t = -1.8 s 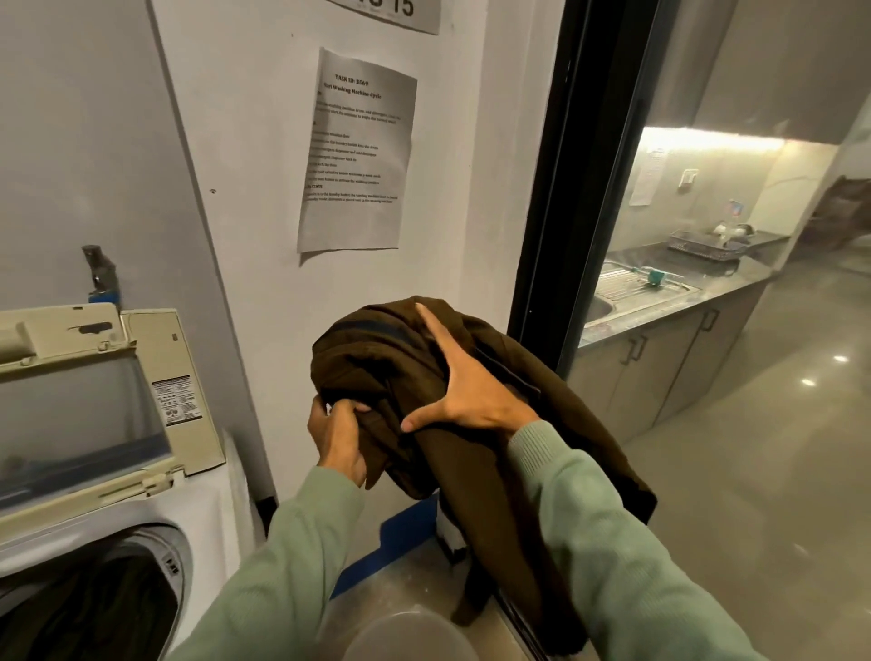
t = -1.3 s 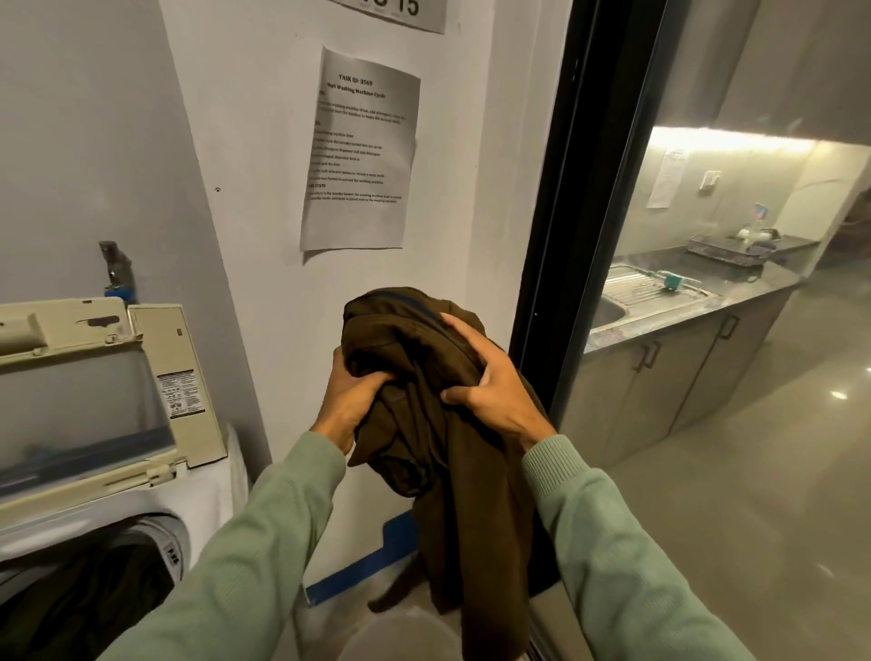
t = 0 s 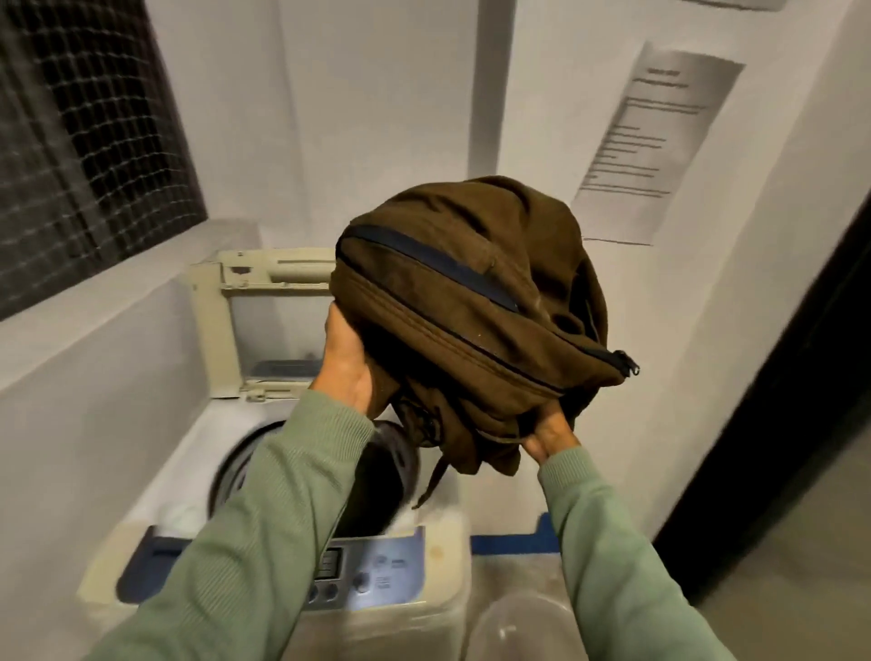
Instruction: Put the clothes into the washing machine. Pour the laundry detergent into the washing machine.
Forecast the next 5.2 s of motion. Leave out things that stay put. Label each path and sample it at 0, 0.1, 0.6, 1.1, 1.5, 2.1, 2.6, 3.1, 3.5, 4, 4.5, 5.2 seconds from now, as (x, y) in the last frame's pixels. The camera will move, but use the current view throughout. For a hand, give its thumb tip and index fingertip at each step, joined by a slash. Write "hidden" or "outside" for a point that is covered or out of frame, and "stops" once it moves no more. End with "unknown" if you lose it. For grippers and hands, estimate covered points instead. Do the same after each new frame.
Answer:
brown jacket: (470, 320) (412, 315) (281, 380) (297, 468) (292, 472) (302, 483) (323, 501) (314, 495) (318, 516) (305, 490) (311, 471) (311, 471)
left hand: (357, 270)/(409, 278) (285, 269)/(346, 276) (162, 339)/(217, 341) (244, 462)/(243, 453) (253, 498)/(256, 484) (252, 502)/(298, 460) (262, 551)/(293, 516) (254, 565)/(294, 528) (263, 575)/(296, 538) (280, 509)/(288, 502) (282, 388)/(288, 391) (289, 289)/(283, 245)
right hand: (535, 359)/(517, 367) (490, 351)/(472, 360) (349, 379)/(357, 393) (340, 476)/(355, 482) (324, 428)/(342, 407) (310, 507)/(334, 487) (313, 548)/(340, 529) (324, 494)/(357, 482) (328, 547)/(354, 519) (327, 502)/(346, 497) (335, 386)/(340, 389) (324, 278)/(341, 252)

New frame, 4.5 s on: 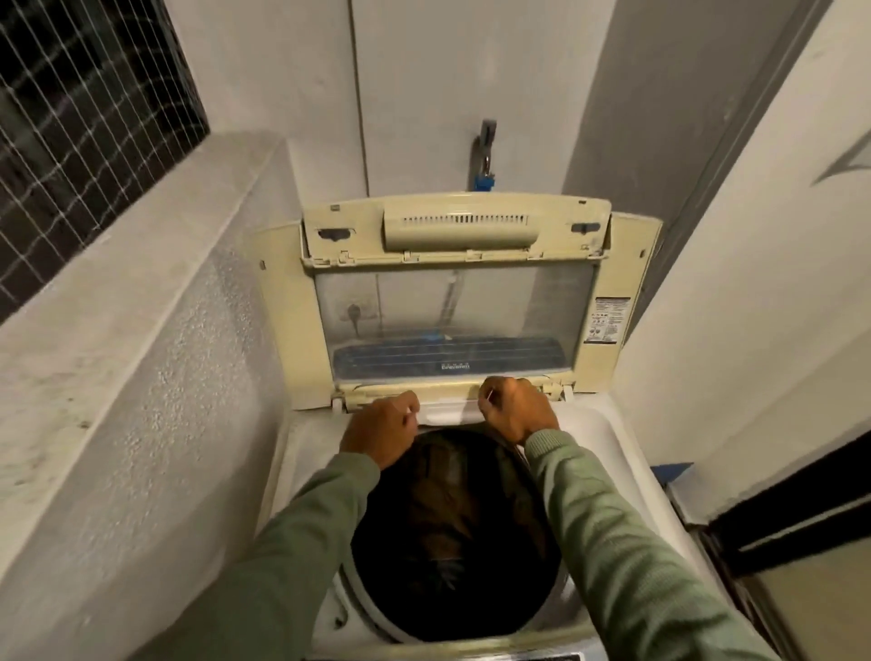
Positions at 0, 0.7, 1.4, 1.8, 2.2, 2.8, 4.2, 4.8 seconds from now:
white detergent drawer: (449, 414) (449, 414) (449, 414) (449, 414) (452, 413) (452, 414) (454, 426) (455, 431)
left hand: (412, 409)/(416, 409) (419, 267)/(403, 193) (426, 351)/(405, 313) (442, 411)/(414, 403) (438, 402)/(404, 406) (440, 406)/(400, 416) (436, 417)/(416, 424) (442, 434)/(417, 445)
right hand: (481, 398)/(482, 398) (482, 249)/(504, 204) (493, 336)/(518, 325) (468, 402)/(494, 409) (470, 396)/(494, 418) (467, 398)/(492, 416) (470, 403)/(476, 432) (478, 417)/(505, 441)

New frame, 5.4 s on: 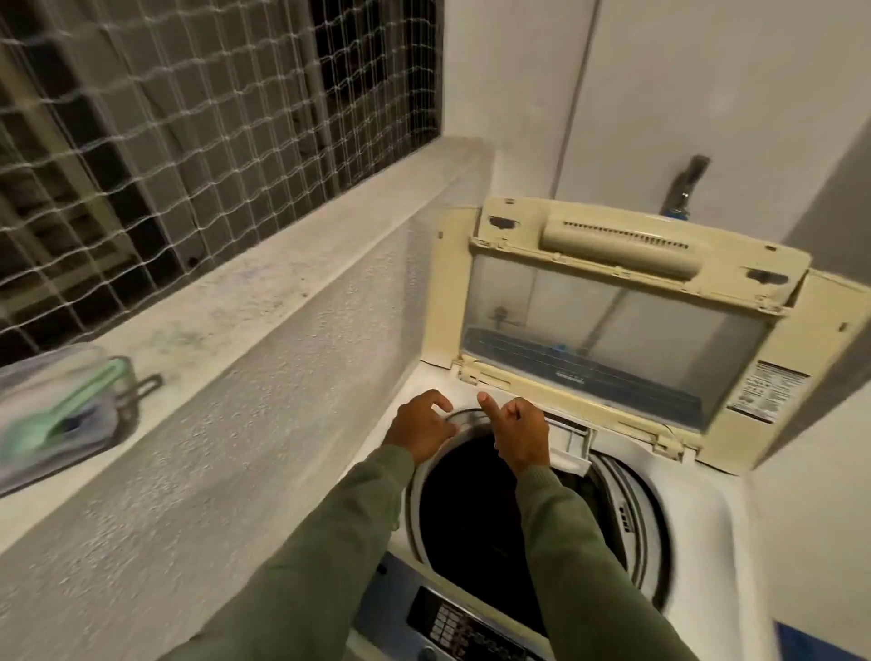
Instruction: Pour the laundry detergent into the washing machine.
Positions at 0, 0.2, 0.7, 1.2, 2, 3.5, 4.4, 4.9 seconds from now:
clear plastic detergent container: (57, 416) (57, 416) (57, 416) (46, 415) (197, 350) (523, 432) (533, 430) (530, 426)
green plastic scoop: (52, 418) (52, 418) (52, 418) (52, 418) (205, 367) (544, 408) (539, 429) (545, 426)
left hand: (460, 427)/(453, 413) (419, 418)/(416, 404) (220, 445)/(209, 436) outside (94, 410)/(86, 353) (498, 434)/(509, 414) (503, 430)/(516, 406) (507, 424)/(515, 399)
right hand: (480, 394)/(495, 421) (428, 381)/(450, 412) (296, 380)/(326, 420) (31, 394)/(123, 345) (202, 348)/(227, 321) (565, 416)/(562, 410) (549, 413)/(543, 409) (550, 408)/(550, 399)

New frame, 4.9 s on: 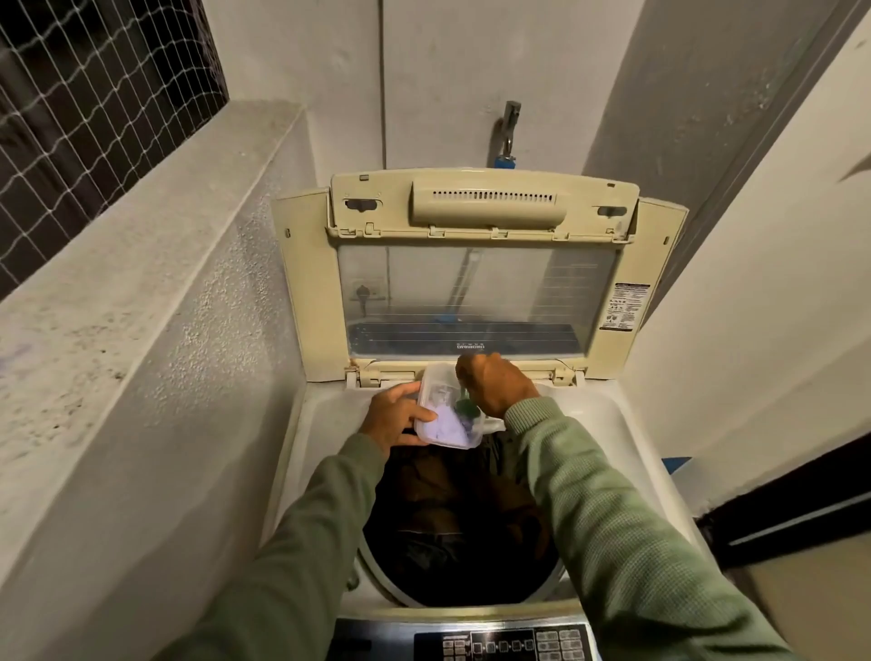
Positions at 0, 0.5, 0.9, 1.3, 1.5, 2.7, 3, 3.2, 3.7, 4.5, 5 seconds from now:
clear plastic detergent container: (449, 406) (449, 396) (449, 399) (453, 395) (435, 399) (412, 431) (414, 431) (417, 428) (426, 423) (436, 414) (445, 403)
green plastic scoop: (467, 403) (469, 409) (456, 413) (450, 406) (455, 397) (479, 396) (481, 389) (480, 389) (449, 403) (456, 404) (463, 416)
left hand: (434, 419)/(429, 387) (433, 402)/(426, 378) (438, 405)/(429, 383) (442, 405)/(430, 379) (418, 405)/(413, 385) (386, 442)/(390, 423) (388, 442)/(392, 422) (392, 437)/(398, 421) (405, 431)/(407, 412) (418, 414)/(414, 402) (436, 396)/(430, 381)
right hand: (467, 385)/(463, 375) (485, 387)/(482, 388) (480, 403)/(478, 404) (474, 401)/(468, 400) (486, 393)/(481, 393) (515, 398)/(506, 392) (510, 403)/(503, 392) (508, 409)/(498, 396) (475, 391)/(467, 390) (465, 392)/(451, 388) (480, 392)/(477, 399)

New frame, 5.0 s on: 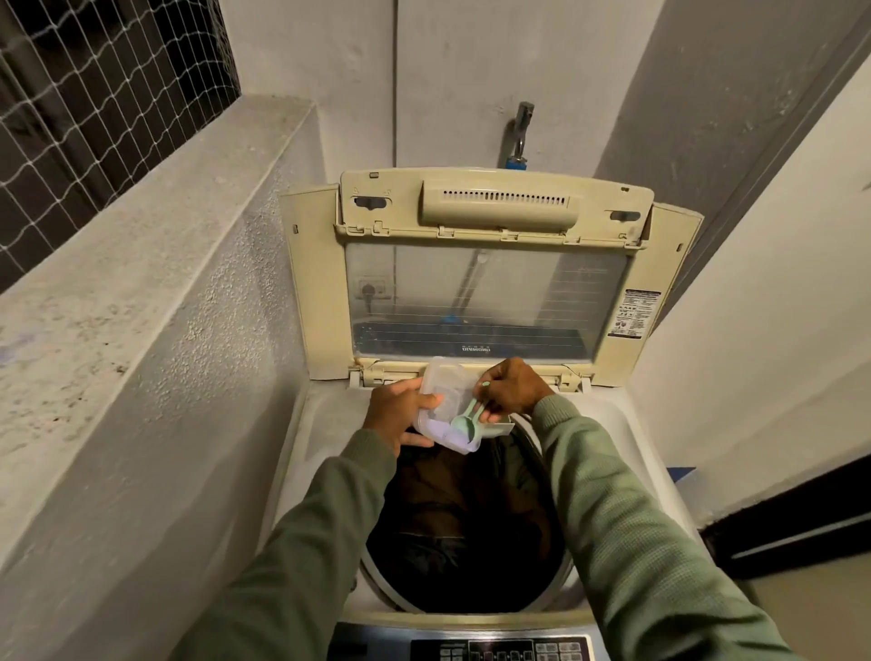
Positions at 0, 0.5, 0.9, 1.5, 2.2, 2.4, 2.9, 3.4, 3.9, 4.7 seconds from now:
clear plastic detergent container: (449, 406) (460, 396) (453, 397) (404, 408) (404, 419) (407, 419) (411, 418) (413, 418) (435, 410) (447, 400)
green plastic scoop: (467, 420) (460, 413) (452, 408) (484, 392) (482, 388) (482, 387) (477, 404) (481, 401) (430, 414) (462, 416)
left hand: (440, 399)/(434, 383) (451, 393)/(438, 374) (442, 396)/(433, 377) (377, 408)/(382, 406) (380, 416)/(382, 412) (382, 416)/(384, 412) (388, 415)/(390, 414) (391, 417)/(392, 408) (414, 406)/(411, 393) (436, 397)/(430, 374)
right hand: (484, 395)/(482, 403) (486, 404)/(481, 405) (476, 401)/(469, 401) (515, 393)/(510, 389) (515, 409)/(506, 396) (512, 402)/(505, 395) (494, 404)/(489, 404) (506, 397)/(500, 398) (449, 406)/(440, 405) (467, 389)/(472, 391)

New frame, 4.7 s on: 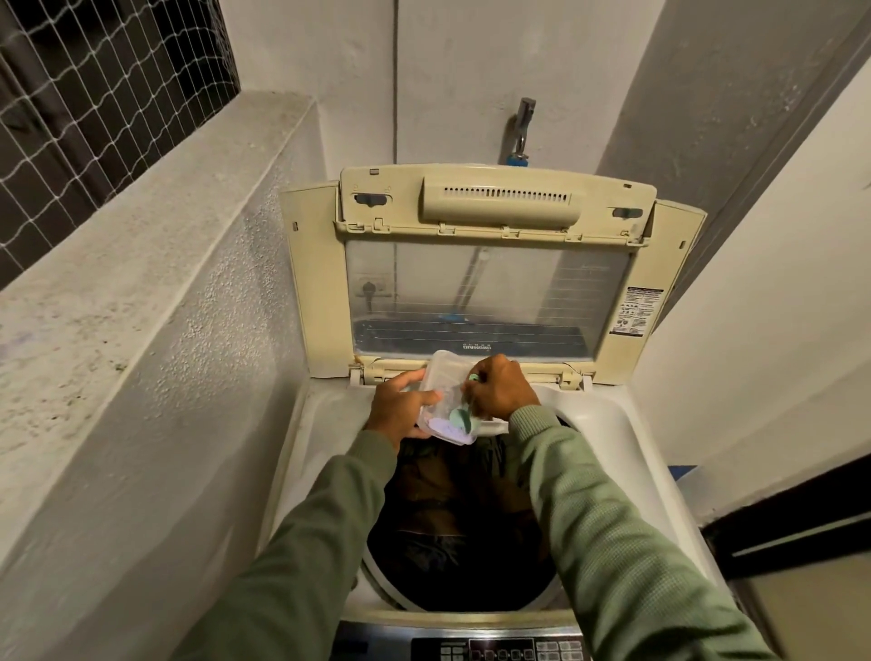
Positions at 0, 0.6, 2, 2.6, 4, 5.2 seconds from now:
clear plastic detergent container: (448, 398) (434, 395) (410, 414) (413, 409) (408, 415) (149, 343)
green plastic scoop: (463, 414) (463, 395) (484, 393) (478, 383) (482, 405) (182, 324)
left hand: (437, 395)/(431, 372) (417, 391)/(410, 381) (389, 410)/(387, 403) (391, 405)/(389, 399) (385, 412)/(382, 412) (57, 354)/(51, 339)
right hand: (468, 387)/(472, 389) (487, 384)/(485, 388) (501, 400)/(495, 398) (511, 379)/(504, 377) (494, 402)/(488, 401) (239, 299)/(231, 298)

